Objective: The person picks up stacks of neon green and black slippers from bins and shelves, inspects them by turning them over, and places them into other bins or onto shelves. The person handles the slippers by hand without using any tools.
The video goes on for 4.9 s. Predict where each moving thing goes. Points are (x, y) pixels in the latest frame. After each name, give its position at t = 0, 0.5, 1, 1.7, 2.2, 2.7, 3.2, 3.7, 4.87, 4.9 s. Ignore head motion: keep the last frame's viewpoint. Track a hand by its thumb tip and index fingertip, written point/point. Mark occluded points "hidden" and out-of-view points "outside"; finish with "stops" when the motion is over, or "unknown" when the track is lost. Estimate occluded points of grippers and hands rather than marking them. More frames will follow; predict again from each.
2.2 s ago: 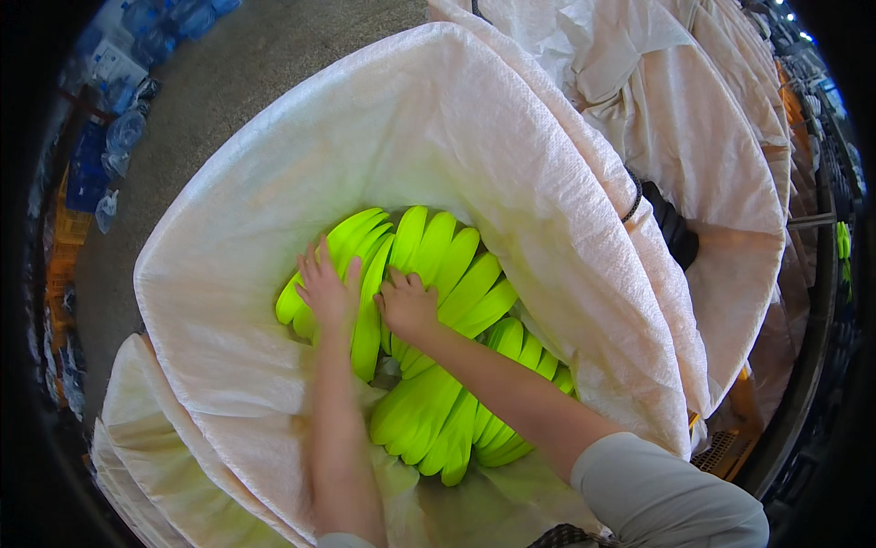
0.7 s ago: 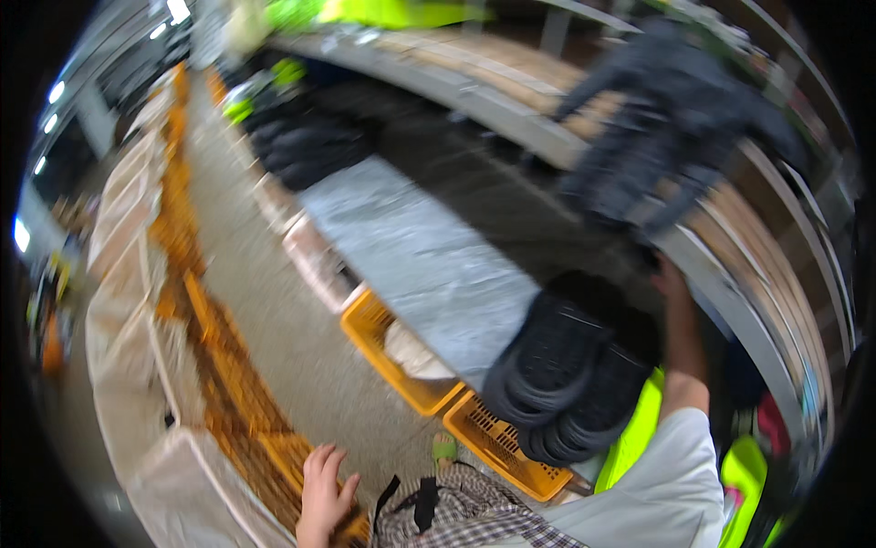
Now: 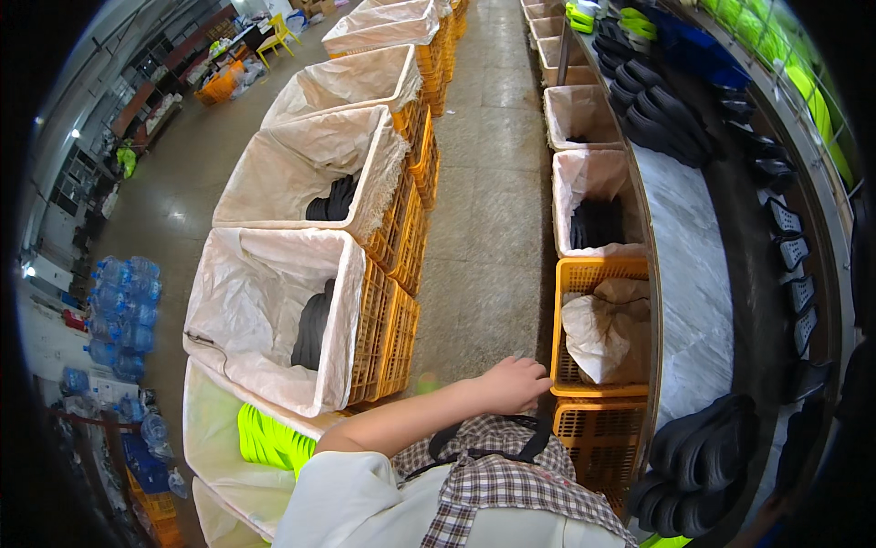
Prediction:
stack of black slipper soles: hidden (722, 327) (463, 254) (484, 292) (505, 306) (487, 351) (499, 334) (500, 343) (680, 317) (685, 318)
left hand: (529, 407)/(547, 383) (577, 370)/(600, 310) (444, 243)/(486, 246) (475, 300)/(505, 299) (488, 318)/(517, 307) (478, 323)/(512, 308) (474, 307)/(500, 302) (487, 320)/(513, 322) (692, 304)/(690, 303) (699, 303)/(696, 305)
right hand: (779, 494)/(779, 490) (718, 473)/(722, 439) (440, 419)/(502, 345) (468, 410)/(513, 348) (478, 389)/(535, 333) (537, 369)/(542, 337) (527, 403)/(529, 350) (512, 418)/(534, 364) (722, 546)/(721, 528) outside/(727, 532)

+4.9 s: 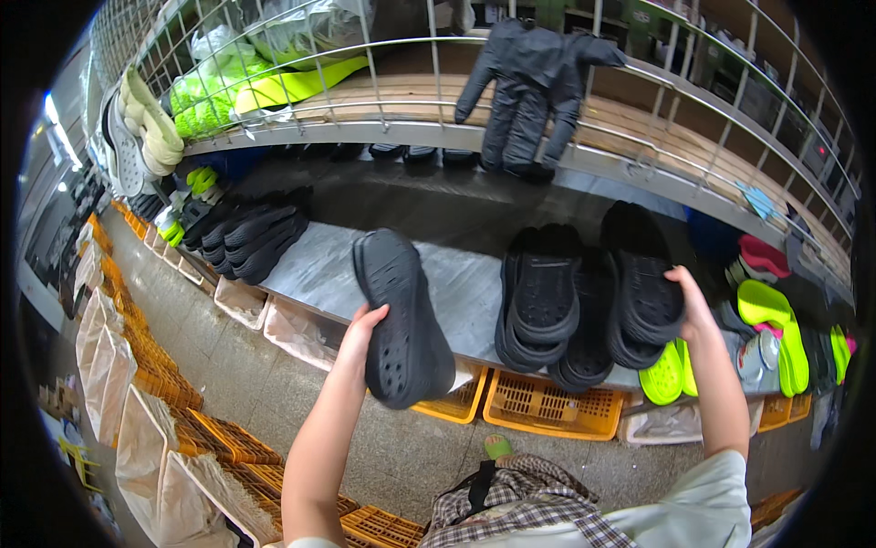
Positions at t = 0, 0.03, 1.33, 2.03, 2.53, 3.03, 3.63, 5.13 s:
stack of black slipper soles: (401, 319) (406, 312) (424, 282) stops
stack of black slipper soles: hidden hidden hidden hidden hidden (628, 252) (322, 438) (315, 499)
left hand: (385, 312)/(393, 305) (390, 301)/(398, 297) (390, 277)/(397, 264) (378, 259)/(393, 260) (312, 354)/(313, 349) (410, 425)/(416, 405) (322, 465)/(325, 433) (308, 502)/(327, 477)
right hand: (664, 272)/(644, 273) (672, 267)/(651, 266) (429, 208)/(444, 206) (557, 176)/(553, 182) (584, 149)/(575, 153) (717, 309)/(693, 288) (451, 510)/(439, 434) (375, 491)/(352, 486)

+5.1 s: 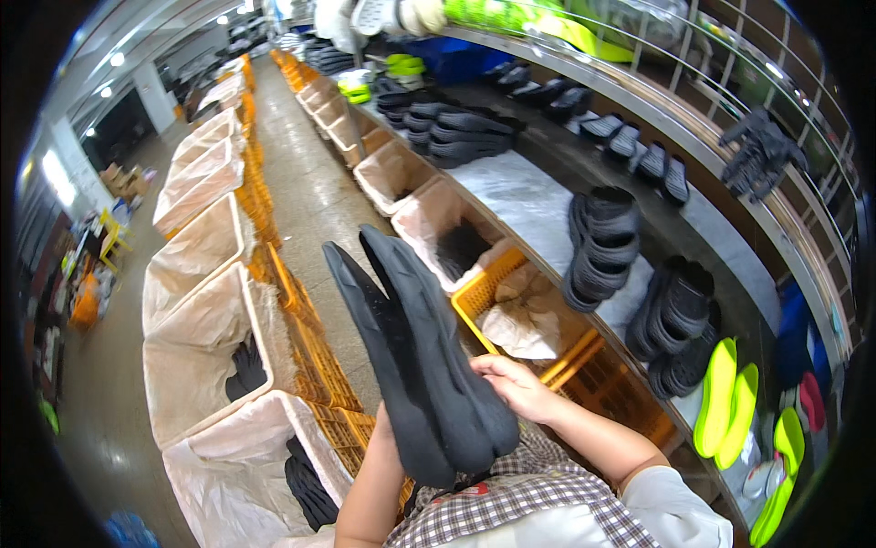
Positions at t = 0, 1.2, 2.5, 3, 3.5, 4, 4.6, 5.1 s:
stack of black slipper soles: (601, 247) (601, 247) (601, 247) (605, 248) (580, 250) (571, 272) (572, 267) (446, 219)
stack of black slipper soles: (418, 363) (458, 358) (520, 239) (539, 223) (527, 219) (521, 230) (472, 244) (292, 252)
left hand: (410, 361)/(440, 349) (445, 376)/(429, 345) (502, 229)/(495, 215) (522, 187)/(519, 208) (537, 190)/(522, 201) (566, 180)/(561, 188) (508, 202)/(513, 212) (248, 229)/(249, 229)
right hand: (485, 381)/(464, 368) (692, 345)/(672, 318) (633, 187)/(625, 205) (636, 208)/(603, 221) (628, 207)/(625, 219) (602, 220)/(600, 220) (605, 219)/(609, 219) (513, 191)/(513, 204)

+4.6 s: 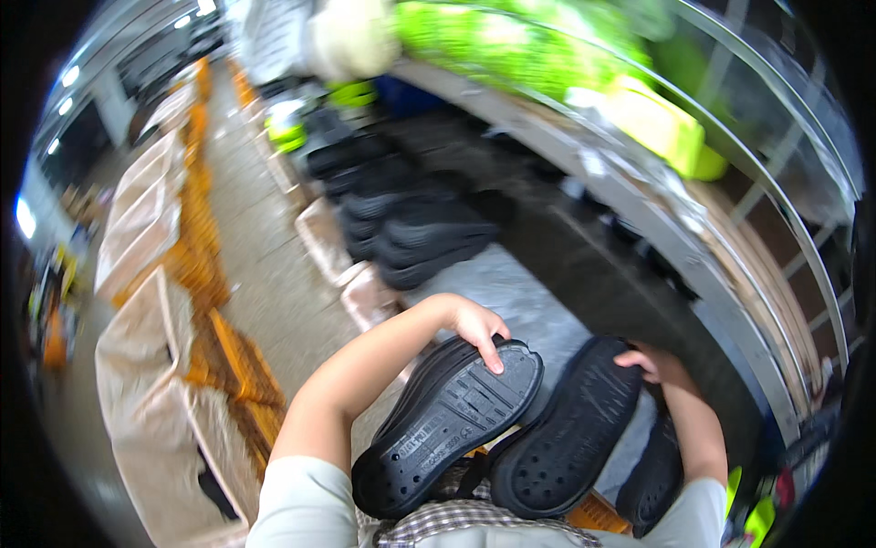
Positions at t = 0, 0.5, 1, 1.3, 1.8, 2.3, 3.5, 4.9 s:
stack of black slipper soles: (569, 427) (415, 372) (244, 248) (184, 221) (178, 177) (226, 129) (156, 120) (147, 127)
stack of black slipper soles: (446, 425) (228, 401) (214, 346) (225, 271) (214, 206) (189, 158) (142, 160) (151, 155)
left hand: (495, 372)/(499, 360) (172, 372)/(175, 360) (163, 370)/(181, 369) (175, 296)/(192, 305) (181, 228)/(190, 235) (167, 174)/(173, 177) (147, 153)/(148, 161) (157, 145)/(157, 153)
right hand: (617, 364)/(616, 341) (503, 348)/(500, 348) (287, 261)/(289, 272) (223, 219)/(214, 240) (207, 174)/(206, 184) (236, 134)/(239, 138) (165, 108)/(167, 108) (150, 120)/(149, 120)

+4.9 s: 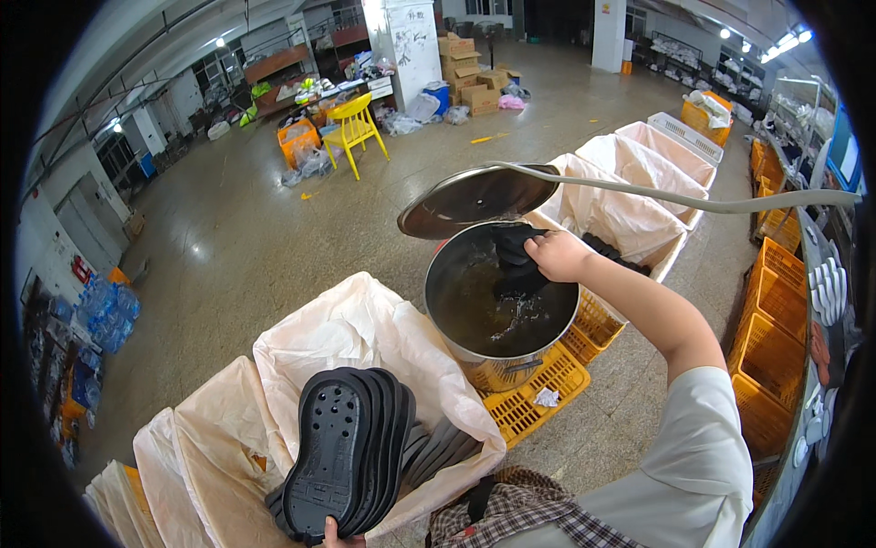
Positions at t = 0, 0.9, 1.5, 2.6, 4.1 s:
stack of black slipper soles: (517, 260) (601, 271) (671, 443) (641, 470) (466, 441)
stack of black slipper soles: (348, 452) (380, 331) (493, 293) (489, 309) (229, 507)
left hand: (327, 517)/(329, 506) (333, 394)/(339, 378) (459, 288)/(450, 263) (466, 299)/(465, 273) outside
right hand: (542, 260)/(539, 251) (656, 275)/(667, 268) (678, 484)/(677, 484) (648, 506)/(646, 508) (563, 494)/(549, 472)

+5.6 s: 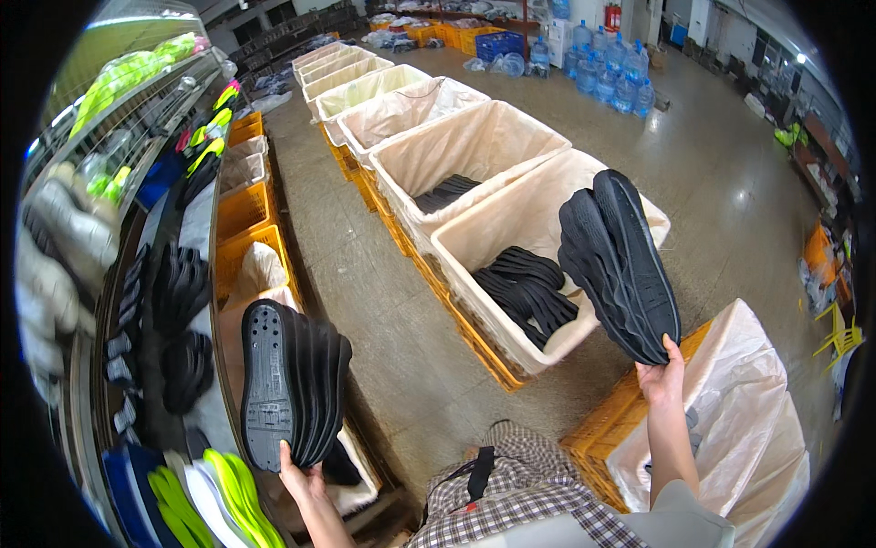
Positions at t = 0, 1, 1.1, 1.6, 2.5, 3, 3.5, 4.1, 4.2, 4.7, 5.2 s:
stack of black slipper soles: (619, 264) (456, 117) (455, 116) (438, 130) (441, 173) (429, 171) (428, 173) (428, 173) (428, 173) hidden hidden
stack of black slipper soles: (293, 386) (291, 131) (293, 127) (342, 86) (430, 106) (444, 136) (449, 149) (432, 127) (432, 127) hidden hidden
left hand: (279, 442)/(287, 436) (261, 164)/(265, 171) (264, 156)/(266, 163) (312, 102)/(312, 109) (434, 99)/(440, 100) (462, 155)/(471, 152) (451, 138)/(460, 132) (404, 139)/(417, 136) (400, 137)/(413, 136) (348, 151)/(355, 159) (288, 194)/(285, 207)
right hand: (666, 334)/(656, 330) (453, 123)/(454, 127) (450, 118)/(453, 123) (440, 105)/(446, 103) (408, 150)/(412, 150) (406, 144)/(412, 142) (409, 153)/(418, 150) (370, 126)/(374, 126) (358, 128)/(362, 129) (223, 197)/(223, 200) (145, 268)/(146, 269)

